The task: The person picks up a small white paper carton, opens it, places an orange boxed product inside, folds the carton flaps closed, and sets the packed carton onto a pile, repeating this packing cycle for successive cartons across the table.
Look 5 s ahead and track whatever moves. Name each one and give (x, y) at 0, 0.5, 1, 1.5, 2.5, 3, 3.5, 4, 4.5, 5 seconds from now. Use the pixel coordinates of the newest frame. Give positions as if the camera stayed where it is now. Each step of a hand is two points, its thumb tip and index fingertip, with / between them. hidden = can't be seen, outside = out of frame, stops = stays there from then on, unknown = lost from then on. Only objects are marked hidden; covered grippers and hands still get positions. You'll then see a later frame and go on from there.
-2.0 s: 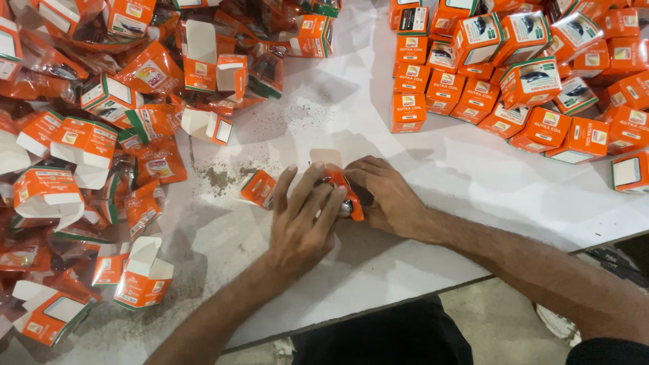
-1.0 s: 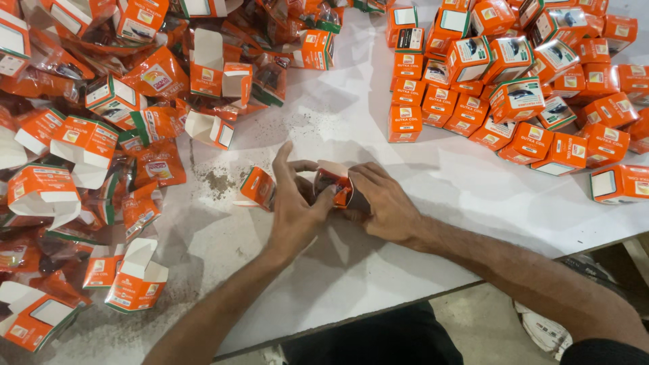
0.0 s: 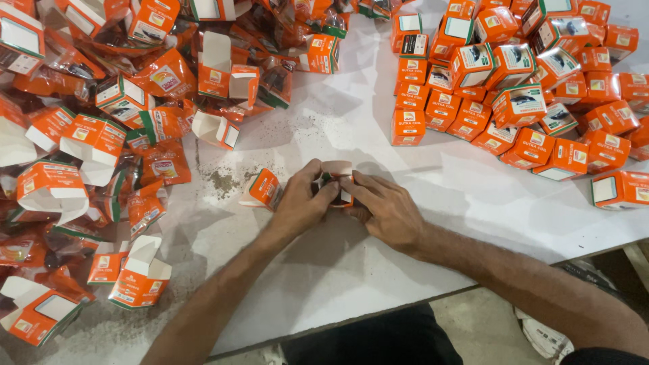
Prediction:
small orange carton: (338, 187) (330, 187) (319, 196) (314, 195) (395, 70) stops
small orange carton: (266, 189) (266, 189) (266, 189) (266, 189) (326, 178) (321, 192) (325, 196) (315, 196) (308, 192) (308, 196)
orange plastic product pouch: hidden hidden hidden hidden hidden (254, 167) (301, 196) (295, 195) hidden hidden
left hand: (332, 183)/(333, 180) (316, 173)/(323, 179) (309, 211)/(311, 189) (299, 222)/(293, 212) (280, 81)/(260, 44) (258, 174)/(244, 178) (305, 213)/(301, 188) (303, 196)/(298, 187) (284, 185)/(291, 183) (292, 213)/(294, 183)
right hand: (348, 212)/(347, 180) (336, 208)/(334, 181) (325, 211)/(336, 178) (313, 213)/(313, 174) (305, 198)/(311, 152) (310, 211)/(307, 173) (307, 218)/(305, 181) (307, 218)/(314, 179) (313, 211)/(298, 184) (306, 214)/(314, 191)

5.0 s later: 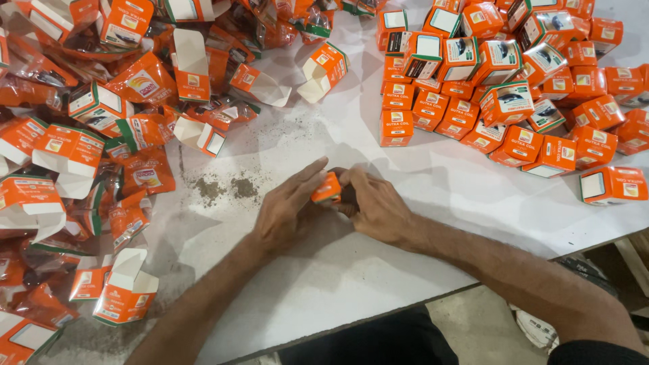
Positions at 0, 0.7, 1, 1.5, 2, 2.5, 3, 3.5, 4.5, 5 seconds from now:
small orange carton: (328, 189) (326, 187) (374, 120) (423, 76) stops
small orange carton: (256, 83) (256, 83) (241, 74) (344, 146) (323, 178) (333, 183) (334, 179) (334, 182) (309, 175) (309, 180)
orange plastic product pouch: (228, 113) (228, 113) (228, 113) (228, 113) (255, 124) (307, 173) (305, 173) (319, 179) (303, 174) hidden
left hand: (326, 205)/(329, 172) (320, 203)/(313, 198) (275, 118)/(281, 89) (333, 187)/(332, 139) (261, 140)/(259, 122) (305, 200)/(306, 197) (317, 195)/(303, 178) (314, 196)/(318, 173) (290, 171)/(306, 164) (304, 173)/(306, 158)
right hand: (337, 206)/(345, 180) (328, 202)/(329, 159) (356, 134)/(380, 92) (335, 165)/(343, 120) (329, 201)/(321, 160) (328, 204)/(325, 167) (329, 200)/(326, 165) (334, 199)/(329, 166) (321, 197)/(314, 168) (316, 201)/(317, 177)

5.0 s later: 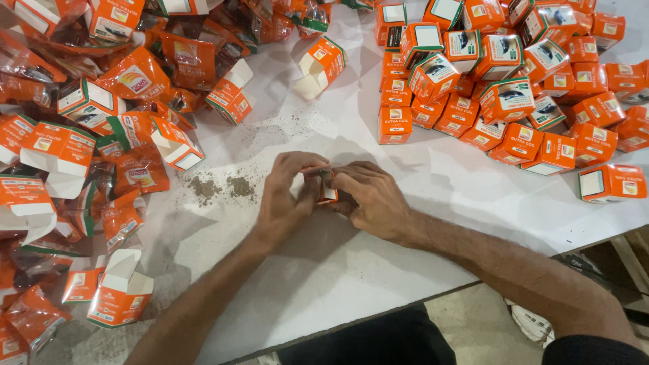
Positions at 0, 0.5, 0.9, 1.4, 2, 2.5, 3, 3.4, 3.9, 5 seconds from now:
small orange carton: (323, 187) (332, 186) (326, 177) (375, 115) (362, 118) stops
small orange carton: (321, 66) (321, 66) (321, 66) (350, 115) (319, 176) (320, 187) (317, 188) (306, 186) (303, 189) (306, 192)
orange plastic product pouch: hidden hidden hidden hidden hidden (264, 171) (317, 188) (308, 186) (300, 195) hidden
left hand: (318, 180)/(321, 165) (321, 202)/(320, 191) (308, 179)/(313, 164) (333, 116)/(350, 94) (221, 99)/(208, 88) (277, 185)/(261, 172) (311, 198)/(305, 184) (305, 190)/(295, 166) (288, 185)/(300, 177) (305, 221)/(302, 203)
right hand: (330, 209)/(332, 184) (328, 207)/(347, 179) (330, 191)/(321, 154) (353, 161)/(390, 88) (319, 195)/(319, 157) (326, 208)/(318, 173) (319, 209)/(311, 172) (324, 210)/(319, 166) (319, 206)/(304, 178) (317, 213)/(304, 174)

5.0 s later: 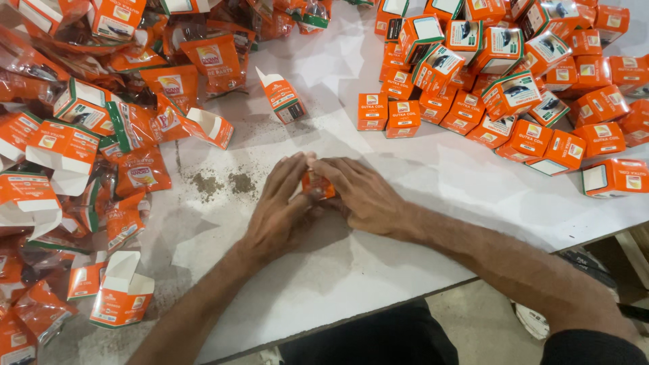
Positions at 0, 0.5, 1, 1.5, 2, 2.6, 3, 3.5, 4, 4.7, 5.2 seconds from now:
small orange carton: (318, 184) (390, 68) stops
small orange carton: (283, 98) (288, 92) (284, 101) (283, 129) (311, 174) (309, 163) (324, 176) (312, 170) (303, 170) (305, 175) (313, 182)
orange plastic product pouch: (215, 64) (215, 64) (215, 64) (215, 64) (215, 64) (261, 115) (299, 166) (309, 172) hidden hidden hidden
left hand: (319, 212)/(317, 194) (311, 110)/(281, 67) (304, 117)/(281, 83) (300, 149)/(275, 112) (325, 192)/(308, 166) (261, 118)/(252, 103) (298, 184)/(287, 187) (308, 179)/(308, 158) (301, 164)/(301, 159) (290, 168)/(295, 169) (306, 198)/(306, 179)
right hand: (332, 205)/(318, 163) outside/(442, 252) outside/(403, 318) outside/(384, 358) (319, 199)/(316, 133) (319, 184)/(322, 144) (319, 194)/(317, 154) (325, 191)/(316, 154) (319, 193)/(305, 161) (318, 197)/(316, 175) (317, 196)/(322, 170)

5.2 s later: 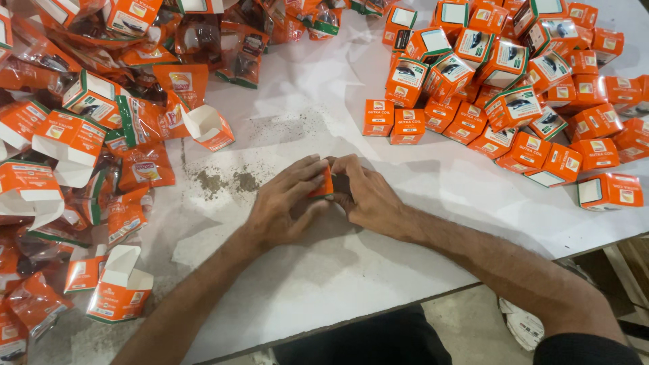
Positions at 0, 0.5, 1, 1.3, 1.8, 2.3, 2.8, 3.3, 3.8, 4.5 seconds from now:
small orange carton: (326, 181) (326, 181) (360, 125) (367, 125) stops
small orange carton: (209, 127) (209, 127) (213, 124) (324, 157) (332, 167) (334, 170) (331, 172) (321, 170) (330, 177) (335, 177)
orange plastic product pouch: (241, 56) (241, 56) (241, 56) (241, 56) (293, 113) (328, 175) (325, 170) hidden hidden hidden
left hand: (319, 197)/(321, 177) (324, 197)/(317, 187) (220, 142)/(212, 115) (291, 139)/(286, 98) (295, 120)/(289, 107) (322, 182)/(321, 167) (323, 172)/(313, 147) (316, 175)/(321, 163) (319, 177)/(324, 158) (325, 198)/(323, 189)
right hand: (329, 195)/(336, 169) (329, 196)/(330, 163) (357, 138)/(363, 99) (326, 180)/(328, 138) (331, 190)/(332, 153) (334, 196)/(330, 163) (329, 196)/(331, 163) (334, 193)/(329, 160) (332, 195)/(336, 172) (331, 195)/(344, 175)

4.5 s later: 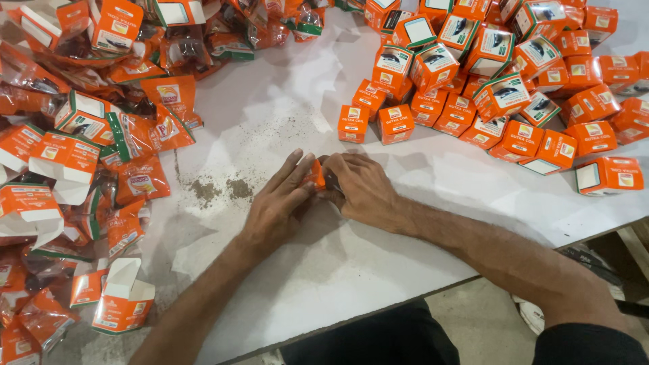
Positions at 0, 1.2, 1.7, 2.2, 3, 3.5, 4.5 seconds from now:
small orange carton: hidden hidden hidden hidden (194, 46) (309, 181) (341, 193)
orange plastic product pouch: hidden (302, 17) (308, 121) (307, 142) (307, 142) (314, 169) (334, 243)
bunch of orange plastic pouches: hidden hidden (295, 87) (284, 111) stops
right hand: (319, 195)/(330, 172) (482, 132)/(527, 92) (377, 192)/(379, 157) (311, 210)/(288, 176) (300, 209)/(289, 168) (332, 177)/(312, 137) (342, 214)/(342, 182)

